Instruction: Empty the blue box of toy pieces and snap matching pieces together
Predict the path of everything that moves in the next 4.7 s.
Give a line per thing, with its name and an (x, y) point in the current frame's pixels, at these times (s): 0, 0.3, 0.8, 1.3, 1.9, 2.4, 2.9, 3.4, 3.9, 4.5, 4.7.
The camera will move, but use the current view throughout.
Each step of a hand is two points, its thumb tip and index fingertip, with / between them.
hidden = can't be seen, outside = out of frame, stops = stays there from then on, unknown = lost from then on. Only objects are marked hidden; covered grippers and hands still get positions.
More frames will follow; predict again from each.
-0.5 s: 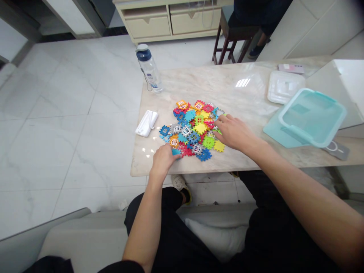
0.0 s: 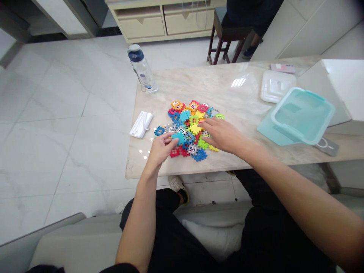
teal square toy tile: (179, 138) (197, 137) (233, 128) (233, 136) (233, 137) (234, 137) (231, 140) (231, 140) hidden hidden hidden
teal square toy tile: hidden hidden hidden (180, 137) (180, 137) (180, 137) (176, 136) (174, 135) (171, 134) (192, 132) (201, 137)
left hand: (181, 140)/(177, 136) (200, 139)/(197, 134) (200, 133)/(196, 130) (206, 135)/(203, 132) (208, 137)/(204, 134) (207, 138)/(203, 134) (183, 131)/(182, 125) (181, 142)/(175, 132) (173, 138)/(169, 131) (192, 131)/(187, 126) (204, 136)/(197, 131)
right hand: (202, 138)/(198, 131) (197, 145)/(188, 135) (230, 134)/(227, 123) (231, 141)/(230, 131) (230, 142)/(230, 132) (230, 143)/(229, 133) (231, 142)/(227, 127) (216, 141)/(215, 132) (209, 133)/(209, 131) (200, 139)/(195, 127) (202, 142)/(197, 135)

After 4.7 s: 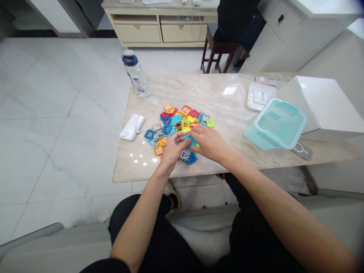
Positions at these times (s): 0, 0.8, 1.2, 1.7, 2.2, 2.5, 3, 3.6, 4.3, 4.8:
teal square toy tile: (191, 141) (220, 141) (220, 141) (219, 141) (219, 141) (219, 142) (218, 142) (205, 138) (196, 137) (193, 143)
left hand: (193, 140)/(187, 135) (190, 138)/(188, 137) (191, 138)/(188, 138) (191, 139)/(187, 137) (191, 139)/(188, 137) (190, 140)/(188, 139) (193, 142)/(192, 141) (203, 146)/(196, 140) (194, 136)/(197, 142) (193, 141)/(199, 147)
right hand: (192, 146)/(187, 139) (220, 146)/(218, 137) (220, 147)/(219, 137) (219, 147)/(218, 137) (219, 147)/(217, 137) (219, 147)/(217, 139) (217, 147)/(219, 140) (204, 145)/(207, 137) (192, 145)/(190, 131) (190, 151)/(186, 136)

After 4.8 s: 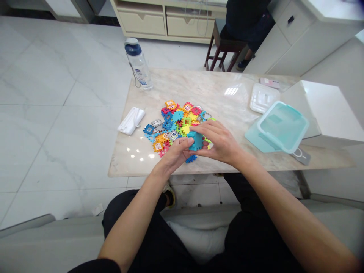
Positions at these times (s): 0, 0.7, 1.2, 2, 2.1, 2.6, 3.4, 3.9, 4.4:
teal square toy tile: (195, 141) (201, 135) (197, 136) (194, 142) (194, 142) (194, 142) (192, 146) (194, 143) (192, 142)
right hand: (191, 149)/(187, 133) (201, 140)/(197, 131) (194, 142)/(192, 129) (189, 149)/(185, 134) (190, 149)/(185, 133) (188, 153)/(186, 134) (188, 153)/(185, 137) (188, 151)/(187, 136) (189, 151)/(186, 132)

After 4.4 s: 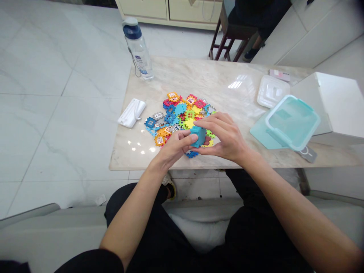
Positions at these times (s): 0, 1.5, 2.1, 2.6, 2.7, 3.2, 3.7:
teal square toy tile: (203, 136) hidden (234, 138) hidden hidden hidden (228, 137)
teal square toy tile: (197, 136) (201, 140) (234, 134) (232, 135) (232, 135) (231, 135) (229, 136)
left hand: (199, 137)/(205, 137) (200, 139)/(208, 140) (183, 118)/(195, 123) (180, 119)/(189, 121) (180, 119)/(189, 122) (179, 119)/(188, 121) (174, 161)/(171, 153)
right hand: (193, 146)/(191, 126) (196, 146)/(196, 130) (230, 140)/(232, 132) (228, 141)/(232, 133) (228, 141)/(232, 133) (227, 141)/(232, 133) (234, 133)/(238, 127)

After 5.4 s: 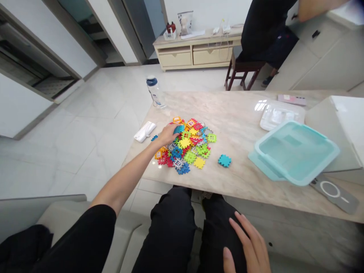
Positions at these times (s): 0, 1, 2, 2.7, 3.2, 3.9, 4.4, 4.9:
teal square toy tile: (223, 160) (223, 160) (223, 160) hidden hidden hidden (208, 201) (205, 200)
teal square toy tile: hidden (199, 244) (230, 155) (225, 157) (212, 158) (207, 192) (211, 200) (207, 196)
right hand: (232, 244)/(233, 222) outside (227, 163)/(230, 156) (224, 164)/(227, 158) (207, 171)/(210, 168) (214, 220)/(204, 207) (217, 219)/(203, 205) (222, 206)/(207, 205)

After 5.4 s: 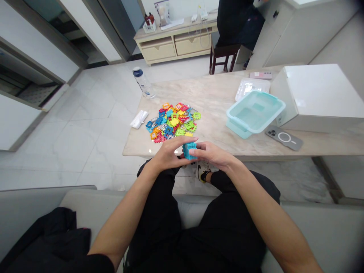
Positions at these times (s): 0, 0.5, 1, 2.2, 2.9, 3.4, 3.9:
teal square toy tile: (190, 150) (192, 151) (192, 149) (192, 149) (194, 152) (196, 153) (253, 125)
left hand: (195, 158)/(199, 142) (196, 158)/(201, 141) (197, 156)/(199, 141) (197, 158)/(199, 141) (198, 159)/(200, 144) (198, 157)/(203, 144) (220, 124)/(224, 113)
right hand: (187, 152)/(184, 155) (188, 152)/(185, 154) (189, 150)/(186, 152) (192, 151)/(189, 154) (191, 154)/(187, 155) (192, 156)/(188, 154) (247, 129)/(241, 121)

